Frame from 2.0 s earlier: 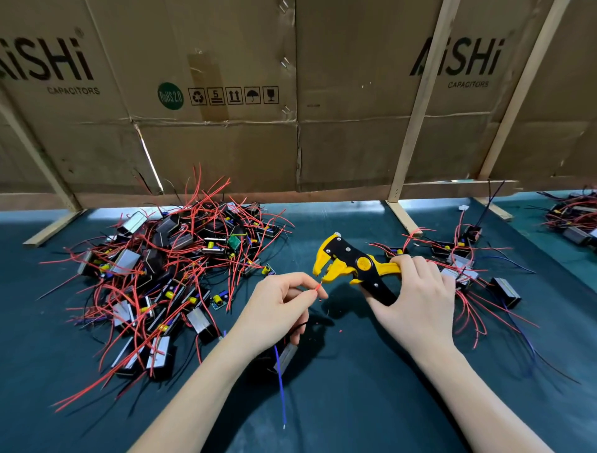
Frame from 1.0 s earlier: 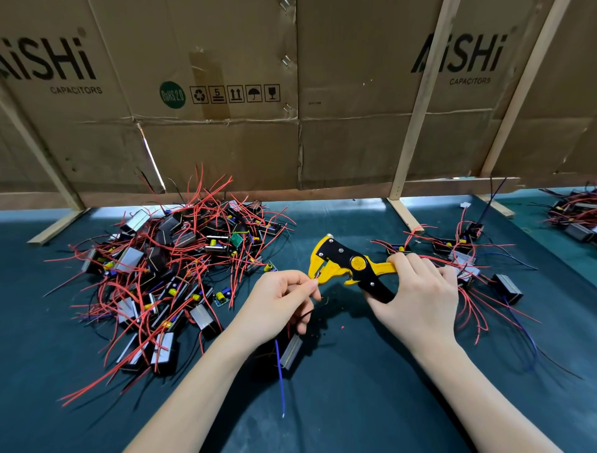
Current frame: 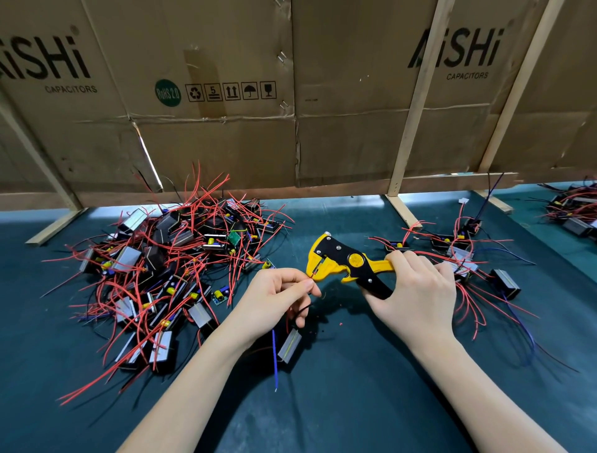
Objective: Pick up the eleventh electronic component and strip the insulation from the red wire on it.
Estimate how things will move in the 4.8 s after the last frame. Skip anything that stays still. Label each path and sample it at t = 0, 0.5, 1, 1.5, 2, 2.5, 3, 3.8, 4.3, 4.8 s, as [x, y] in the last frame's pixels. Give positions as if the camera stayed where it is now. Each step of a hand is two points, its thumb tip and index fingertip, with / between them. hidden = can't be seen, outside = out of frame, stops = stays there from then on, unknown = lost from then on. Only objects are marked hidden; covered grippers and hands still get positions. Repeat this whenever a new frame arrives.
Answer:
yellow and black wire stripper: [353, 261] [350, 264] [350, 267] [363, 258] [366, 257] [354, 264] stops
silver and black component with blue and red wires: [288, 346] [289, 352] [288, 354] [285, 357] [288, 346] [284, 333] [286, 327] [290, 327] [297, 329] [299, 329]
left hand: [309, 282]/[316, 298] [306, 287]/[312, 303] [308, 289]/[312, 304] [305, 290]/[304, 305] [308, 307]/[304, 299] [310, 291]/[312, 292] [306, 286]/[307, 287] [307, 280]/[305, 282] stops
right hand: [364, 274]/[391, 270] [361, 278]/[389, 273] [363, 287]/[392, 288] [368, 282]/[402, 271] [369, 279]/[403, 265] [360, 285]/[393, 268] [359, 284]/[390, 265] [359, 281]/[390, 274] [359, 277]/[393, 272] [359, 273]/[393, 274]

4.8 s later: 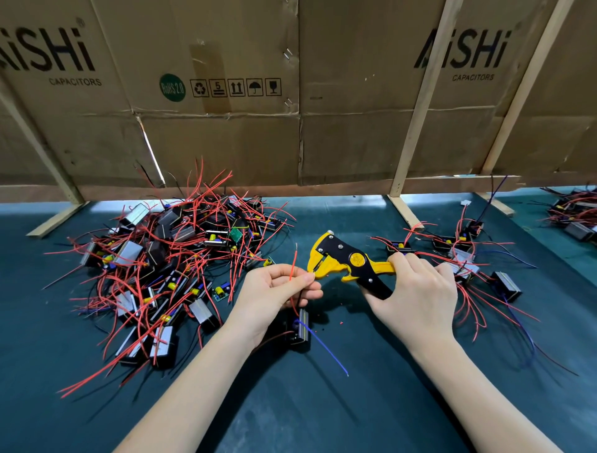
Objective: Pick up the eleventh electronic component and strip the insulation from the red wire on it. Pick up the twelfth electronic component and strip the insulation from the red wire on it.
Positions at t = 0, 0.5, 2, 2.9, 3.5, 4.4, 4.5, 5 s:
yellow and black wire stripper: [354, 261] [351, 267] [358, 270] [368, 259] stops
silver and black component with blue and red wires: [299, 327] [293, 336] [404, 239] stops
left hand: [313, 276]/[309, 278] [311, 285]/[308, 287] [333, 250]/[341, 231] [248, 261]/[250, 261] [202, 212]/[201, 209] [213, 258]/[213, 228] [210, 256]/[217, 234] [221, 246]/[217, 234]
right hand: [361, 273]/[395, 274] [365, 292]/[395, 292] [356, 289]/[386, 274] [363, 283]/[387, 268] [360, 286]/[381, 269] stops

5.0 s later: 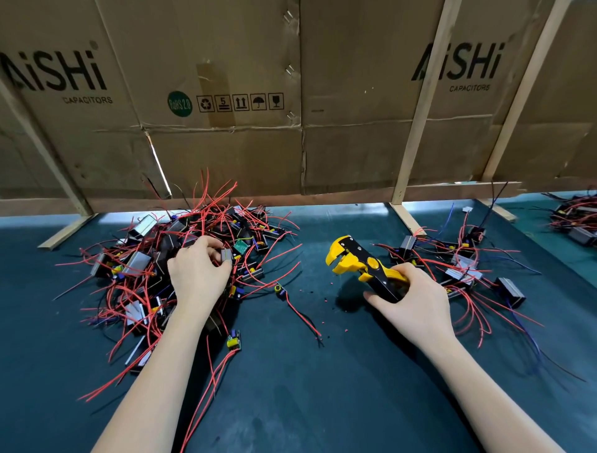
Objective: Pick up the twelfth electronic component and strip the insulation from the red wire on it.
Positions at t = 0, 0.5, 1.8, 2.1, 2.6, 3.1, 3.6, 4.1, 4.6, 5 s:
yellow and black wire stripper: [368, 264] [376, 259] [378, 259] [379, 258] [379, 258] [377, 259] [380, 258] [368, 265] [367, 271] [368, 270]
silver and black component with red wires: [225, 256] [287, 257] [295, 345] [295, 345] [279, 361] [261, 381] [275, 360] [295, 336] [305, 329] [299, 322]
left hand: [227, 255]/[223, 244] [286, 266]/[291, 234] [322, 307]/[316, 307] [277, 318]/[298, 305] [320, 329]/[292, 319] [271, 401]/[287, 350] [283, 371]/[287, 347] [312, 316]/[311, 314] [298, 306]/[315, 304] [267, 286]/[268, 283]
right hand: [364, 292]/[382, 274] [367, 286]/[385, 276] [368, 285]/[390, 273] [370, 285]/[391, 272] [370, 286]/[391, 274] [369, 286]/[390, 273] [371, 283]/[393, 271] [364, 289]/[391, 279] stops

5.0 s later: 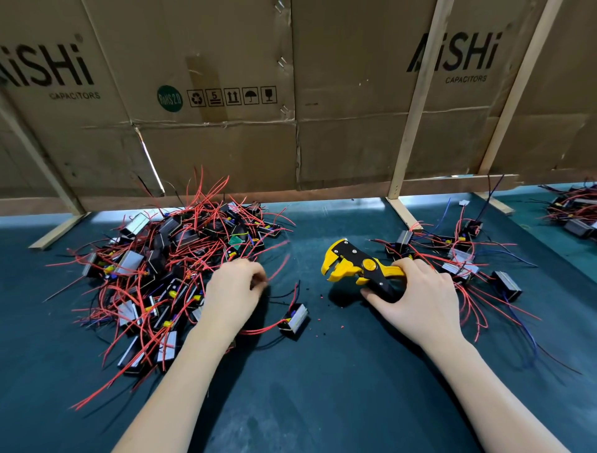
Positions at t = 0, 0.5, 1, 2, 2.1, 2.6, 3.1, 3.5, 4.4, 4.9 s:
yellow and black wire stripper: [365, 266] [365, 267] [358, 271] [350, 274] [350, 274] [349, 275] [349, 275] [360, 266] [345, 276] [344, 276]
silver and black component with red wires: [295, 319] [298, 323] [307, 326] [303, 326] [303, 326] [301, 327] [300, 328] [302, 333] stops
left hand: [262, 283]/[263, 281] [313, 298]/[304, 299] [314, 299]/[314, 305] [314, 303]/[309, 306] [314, 304]/[308, 308] [312, 306]/[308, 309] [310, 305]/[307, 309] [309, 315]/[308, 312] [309, 307]/[311, 311] [307, 307]/[309, 312]
right hand: [364, 290]/[392, 275] [366, 292]/[393, 274] [373, 297]/[395, 275] [367, 296]/[389, 277] [366, 294]/[390, 278] [365, 293]/[390, 283] [363, 290]/[393, 296] [372, 280]/[398, 266] [362, 286]/[386, 277] [359, 278]/[388, 281]

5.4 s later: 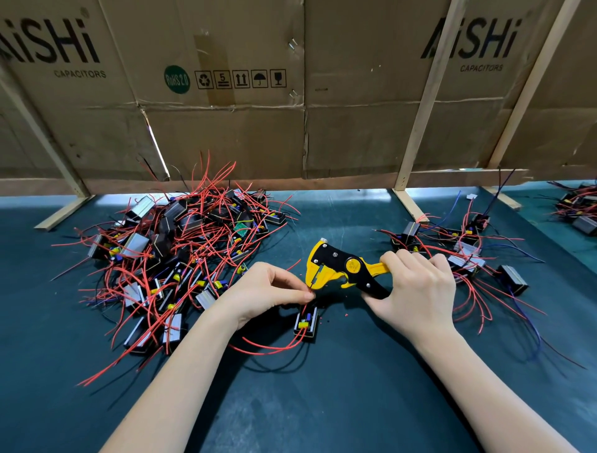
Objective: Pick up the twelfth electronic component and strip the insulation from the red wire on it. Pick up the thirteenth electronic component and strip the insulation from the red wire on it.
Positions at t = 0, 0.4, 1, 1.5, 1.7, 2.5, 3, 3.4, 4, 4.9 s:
yellow and black wire stripper: [349, 266] [348, 268] [348, 269] [348, 269] [351, 266] [362, 263] [374, 243] [368, 245] [370, 252] [358, 252]
silver and black component with red wires: [306, 321] [307, 322] [307, 322] [304, 325] [303, 324] [395, 225] [378, 215] stops
small yellow and blue circuit board with red and black wires: [242, 269] [242, 269] [242, 269] [242, 269] [242, 269] [242, 269] [238, 264] [254, 269] hidden hidden
left hand: [314, 298]/[309, 299] [314, 300]/[310, 305] [313, 299]/[309, 305] [313, 300]/[309, 305] [311, 299]/[310, 304] [329, 262]/[332, 210] [243, 276]/[251, 264] [276, 276]/[279, 274] [305, 272]/[306, 278] [312, 273]/[319, 284]
right hand: [365, 275]/[390, 272] [361, 273]/[390, 271] [361, 275]/[389, 272] [362, 284]/[393, 286] [362, 279]/[394, 287] [363, 285]/[393, 269] [358, 269]/[383, 265] [359, 267]/[373, 264] [368, 272]/[403, 263] [363, 259]/[397, 257]

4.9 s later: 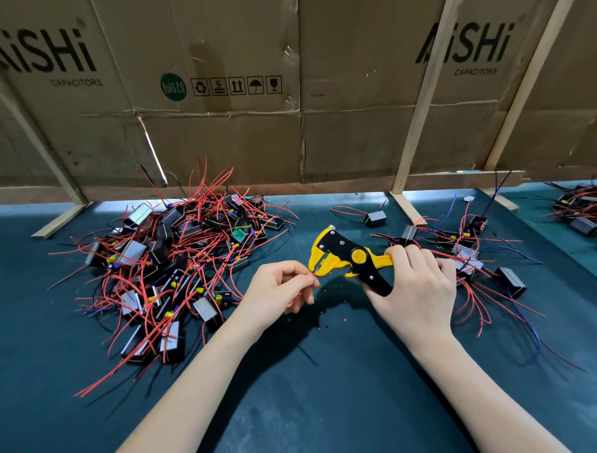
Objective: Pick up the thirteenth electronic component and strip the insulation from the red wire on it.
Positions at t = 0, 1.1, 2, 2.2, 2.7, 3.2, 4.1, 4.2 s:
left hand: [310, 279]/[317, 290] [310, 284]/[315, 295] [279, 364]/[309, 321] [288, 354]/[296, 342] [311, 286]/[307, 290] [309, 283]/[307, 287] [311, 280]/[312, 284] [311, 280]/[313, 284]
right hand: [361, 264]/[395, 261] [359, 278]/[393, 277] [367, 281]/[400, 263] [366, 277]/[401, 263] [358, 279]/[392, 265] [358, 280]/[392, 267] [357, 276]/[393, 269] [356, 275]/[393, 270]

